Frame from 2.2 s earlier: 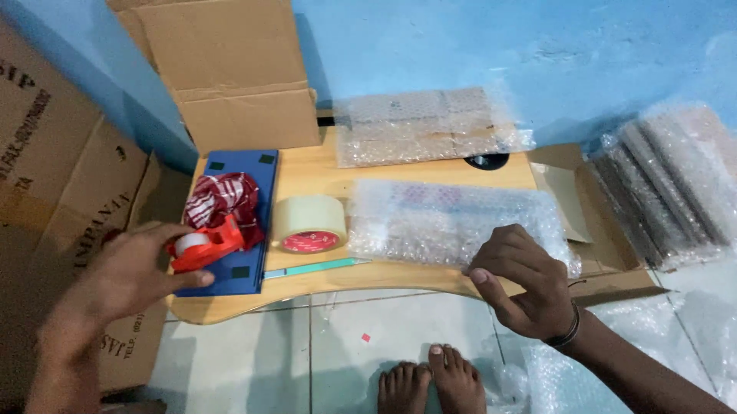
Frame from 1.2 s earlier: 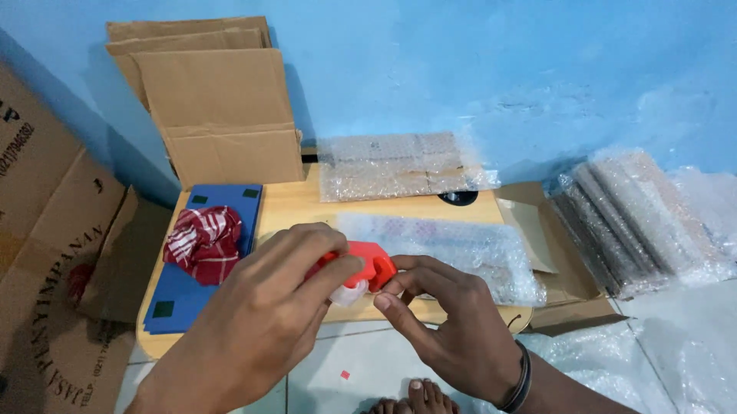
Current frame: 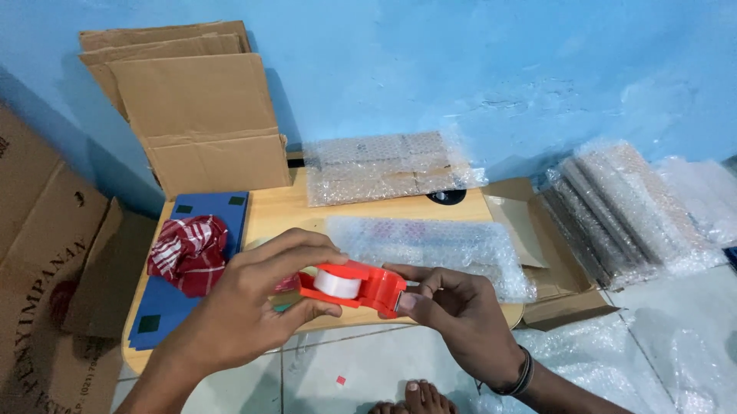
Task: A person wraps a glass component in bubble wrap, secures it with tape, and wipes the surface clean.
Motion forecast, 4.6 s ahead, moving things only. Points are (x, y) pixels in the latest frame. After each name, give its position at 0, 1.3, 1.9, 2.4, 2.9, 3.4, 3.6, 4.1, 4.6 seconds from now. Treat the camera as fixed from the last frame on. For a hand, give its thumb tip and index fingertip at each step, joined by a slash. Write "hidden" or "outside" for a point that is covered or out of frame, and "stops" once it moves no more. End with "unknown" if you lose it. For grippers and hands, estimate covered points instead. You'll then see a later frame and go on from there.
red tape dispenser: (354, 286) (365, 297) (369, 299) (366, 298) (197, 249) (173, 290) stops
small strip of clear tape: hidden hidden hidden hidden (457, 290) (490, 279) (498, 268) (508, 257) (501, 257)
left hand: (328, 312)/(340, 267) (350, 323)/(353, 270) (353, 322)/(353, 274) (343, 316)/(346, 273) (178, 280)/(179, 229) (151, 328)/(148, 269) (156, 305)/(139, 247) (454, 304)/(452, 257) (471, 285)/(475, 250)
right hand: (406, 305)/(428, 318) (418, 315)/(442, 326) (419, 313)/(443, 328) (420, 307)/(435, 326) (462, 306)/(463, 301) (492, 285)/(487, 269) (500, 274)/(495, 256) (510, 264)/(506, 251) (510, 265)/(499, 255)

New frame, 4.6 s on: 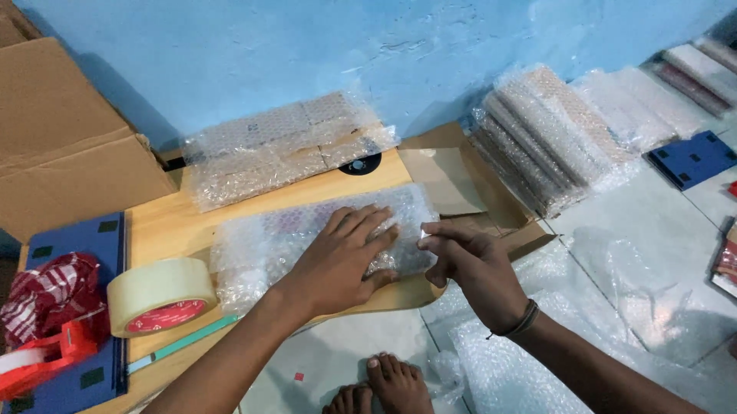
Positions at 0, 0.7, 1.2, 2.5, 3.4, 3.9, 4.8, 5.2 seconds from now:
red tape dispenser: (40, 362) (40, 362) (40, 362) (40, 362) (40, 362) (40, 362) (15, 370) (139, 339)
left hand: (397, 273)/(398, 231) (392, 273)/(399, 232) (395, 277)/(413, 233) (399, 277)/(410, 240) (402, 276)/(410, 213) (212, 282)/(214, 229) outside (112, 408)/(126, 350)
right hand: (433, 243)/(423, 231) (425, 250)/(424, 240) (422, 254)/(421, 244) (422, 257)/(438, 248) (424, 289)/(421, 250) (429, 277)/(426, 240) (345, 323)/(350, 303) (178, 389)/(181, 349)

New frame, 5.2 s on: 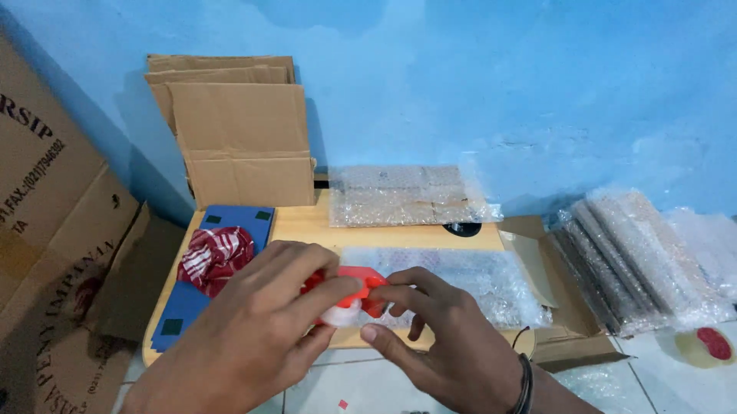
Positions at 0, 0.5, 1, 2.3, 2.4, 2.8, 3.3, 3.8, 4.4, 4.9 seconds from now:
red tape dispenser: (349, 292) (355, 288) (359, 298) (376, 308) (376, 309) (378, 309) (349, 287) (193, 261) (231, 303) (231, 303)
small strip of clear tape: hidden hidden hidden hidden hidden hidden (414, 326) (457, 312) (416, 275) (391, 286)
left hand: (328, 331)/(354, 294) (321, 317)/(351, 279) (329, 329)/(358, 283) (345, 335)/(372, 285) (344, 335)/(373, 286) (343, 340)/(371, 291) (336, 320)/(337, 263) (184, 293)/(168, 256) (257, 294)/(249, 255) (364, 321)/(371, 291)
right hand: (370, 335)/(370, 310) (399, 330)/(409, 337) (436, 329)/(454, 336) (431, 335)/(459, 342) (432, 336)/(460, 342) (431, 336)/(462, 345) (448, 329)/(474, 338) (461, 324)/(457, 327) (422, 309)/(416, 289) (398, 292)/(388, 284)

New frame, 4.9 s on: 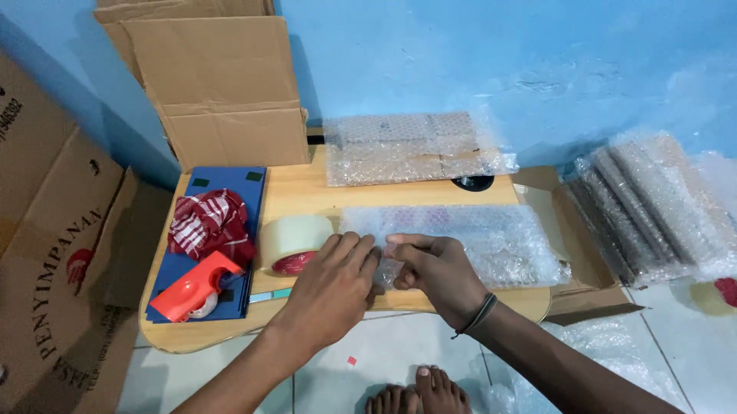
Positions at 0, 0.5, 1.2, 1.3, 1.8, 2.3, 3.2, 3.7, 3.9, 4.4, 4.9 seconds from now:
small strip of clear tape: (390, 246) (389, 267) (387, 272) (387, 273) hidden hidden hidden hidden hidden hidden hidden
left hand: (363, 284)/(368, 253) (367, 287)/(386, 240) (360, 282)/(383, 243) (360, 285)/(384, 243) (375, 287)/(377, 244) (378, 292)/(387, 250) (372, 306)/(391, 279) (367, 304)/(389, 283) (396, 295)/(396, 273) (411, 295)/(407, 242) (407, 291)/(406, 242)
right hand: (398, 253)/(387, 244) (386, 260)/(385, 253) (389, 267)/(407, 259) (390, 268)/(408, 263) (405, 277)/(410, 286) (422, 281)/(434, 281) (426, 287)/(438, 287) (472, 273)/(485, 221) (472, 271)/(484, 220) (444, 281)/(453, 224) (487, 280)/(492, 229)

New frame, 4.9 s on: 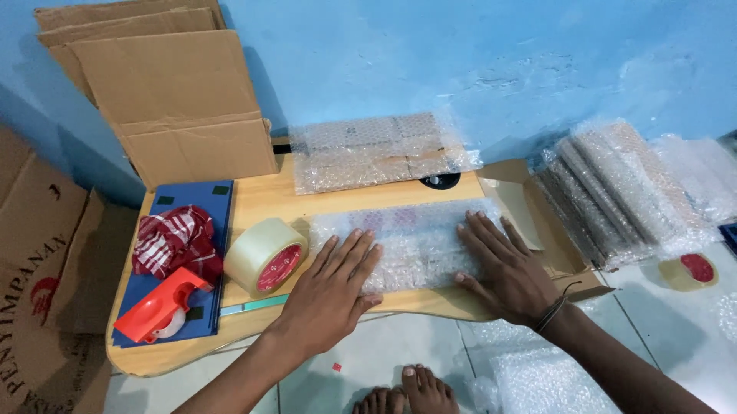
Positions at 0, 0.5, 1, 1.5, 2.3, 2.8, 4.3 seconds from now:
bubble-wrapped glass piece with red print: (415, 247) (415, 246) (412, 279) (419, 287) (400, 105) (389, 130) (387, 133)
green utility knife: (259, 305) (259, 305) (272, 295) (280, 304) (288, 321) stops
left hand: (379, 295)/(375, 247) (372, 346)/(371, 254) (365, 340)/(371, 288) (337, 345)/(371, 292) (322, 141)/(334, 107) (315, 151)/(321, 139) (353, 152)/(353, 145)
right hand: (458, 278)/(460, 227) (468, 327)/(465, 236) (467, 341)/(469, 279) (503, 329)/(485, 289) (480, 121)/(466, 90) (443, 139)/(429, 117) (494, 162)/(494, 156)

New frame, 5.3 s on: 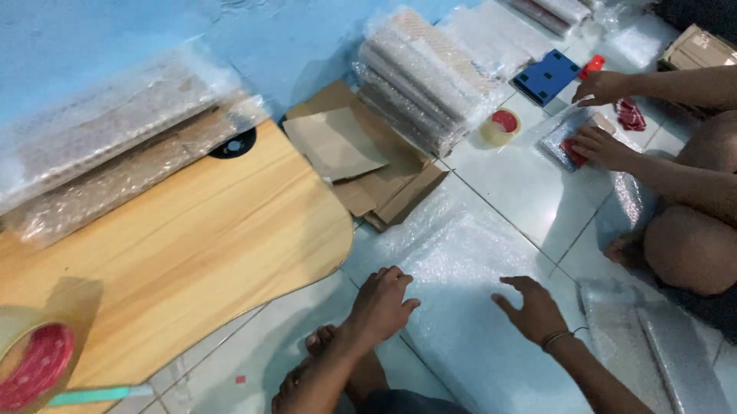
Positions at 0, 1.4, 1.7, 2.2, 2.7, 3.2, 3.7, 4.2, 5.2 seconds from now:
sheet of bubble wrap: (484, 299) (478, 269) (412, 211) (184, 225) (193, 281) (239, 264) (238, 266) (241, 265) (229, 260)
left hand: (416, 302)/(410, 281) (433, 294)/(400, 240) (368, 366)/(349, 323) outside (39, 368)/(23, 351) (194, 360)/(187, 294) (191, 367)/(193, 307) (201, 369)/(186, 321) (22, 226)/(42, 163)
right hand: (496, 298)/(504, 283) (524, 290)/(515, 291) (528, 213)/(517, 216) (195, 126)/(168, 152) (202, 222)/(184, 234) (324, 121)/(338, 151) (320, 178)/(329, 175) (359, 194)/(342, 162) (381, 217)/(362, 181)

